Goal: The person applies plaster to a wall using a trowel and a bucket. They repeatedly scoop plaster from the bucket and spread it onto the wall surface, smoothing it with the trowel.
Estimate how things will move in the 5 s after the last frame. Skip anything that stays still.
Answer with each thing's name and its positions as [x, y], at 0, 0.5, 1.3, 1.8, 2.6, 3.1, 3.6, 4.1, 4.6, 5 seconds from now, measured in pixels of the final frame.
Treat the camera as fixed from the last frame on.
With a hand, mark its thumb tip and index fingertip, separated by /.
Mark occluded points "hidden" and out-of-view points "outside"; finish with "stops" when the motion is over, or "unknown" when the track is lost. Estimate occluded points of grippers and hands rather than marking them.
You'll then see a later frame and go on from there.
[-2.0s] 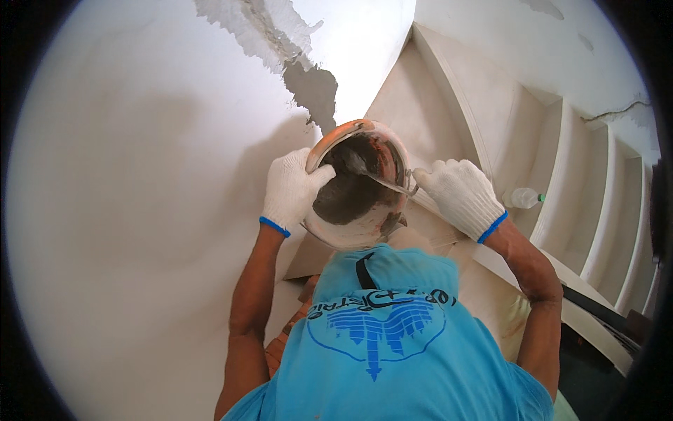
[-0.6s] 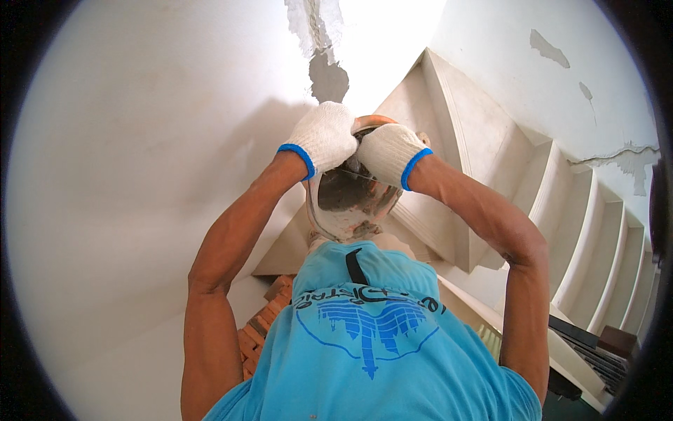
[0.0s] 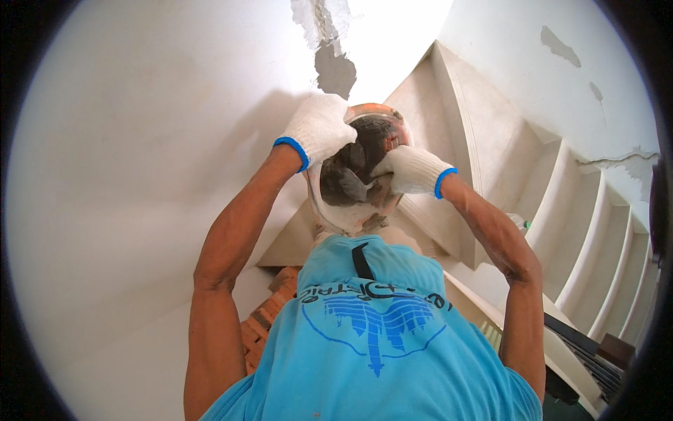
orange plaster bucket: [359, 169] [344, 152] [312, 193] [308, 195] [303, 196] [301, 201] stops
wooden-handled trowel: [363, 187] [376, 190] [371, 126] [334, 105] [327, 92] [303, 79] [312, 83] [295, 76] [307, 88] [324, 78]
left hand: [349, 135]/[338, 126] [323, 126]/[305, 129] [283, 183]/[275, 192] stops
right hand: [389, 182]/[377, 176] [413, 212]/[396, 196] [382, 169]/[374, 148] [335, 139]/[337, 132] [313, 121]/[326, 116] [282, 117]/[305, 109] [292, 129]/[316, 118] [281, 123]/[310, 98] [288, 125]/[309, 112] [298, 117]/[319, 104]

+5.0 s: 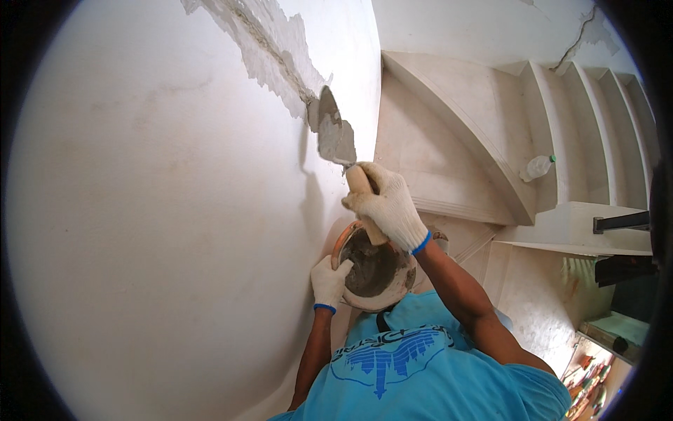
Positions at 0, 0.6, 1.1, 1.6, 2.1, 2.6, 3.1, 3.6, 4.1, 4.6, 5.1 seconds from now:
orange plaster bucket: [373, 265] [373, 267] [373, 266] [372, 269] [373, 269] [373, 268] [371, 268] [372, 261] [387, 254] [388, 254] [381, 248]
wooden-handled trowel: [344, 155] [323, 146] [329, 142] [329, 161] [328, 164] [331, 166] [331, 171] [387, 229] [412, 256] [393, 244] [398, 270]
left hand: [350, 262]/[342, 270] [351, 262]/[343, 267] [350, 262]/[343, 268] [350, 263]/[342, 271] [349, 263]/[340, 272] [349, 263]/[338, 272] [348, 264]/[338, 272] [348, 262]/[339, 270] [363, 250]/[354, 256] [369, 247]/[359, 241] [359, 242]/[350, 247]
right hand: [345, 202]/[351, 179] [329, 188]/[339, 162] [335, 184]/[347, 163] [333, 202]/[345, 174] [333, 203]/[345, 174] [335, 203]/[347, 175] [336, 212]/[347, 182] [418, 253]/[408, 223] [435, 256]/[435, 250] [414, 253]/[413, 249] [428, 262]/[418, 263]

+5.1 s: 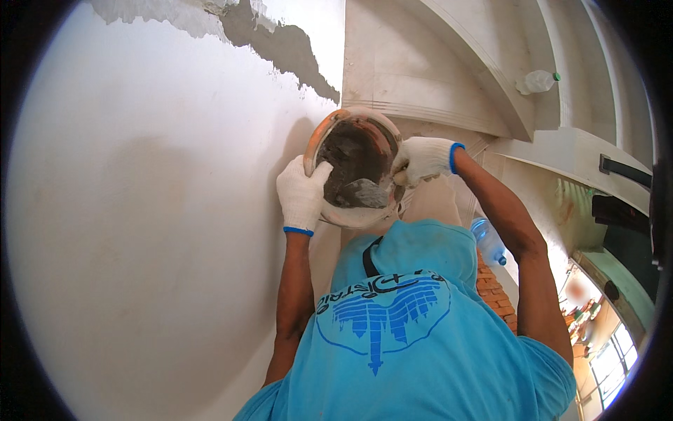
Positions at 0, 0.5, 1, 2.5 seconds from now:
wooden-handled trowel: [379, 191] [392, 175] [323, 83] [290, 63]
right hand: [413, 181]/[402, 182] [432, 188]/[409, 178] [351, 129]/[337, 95] [312, 105]/[317, 65]

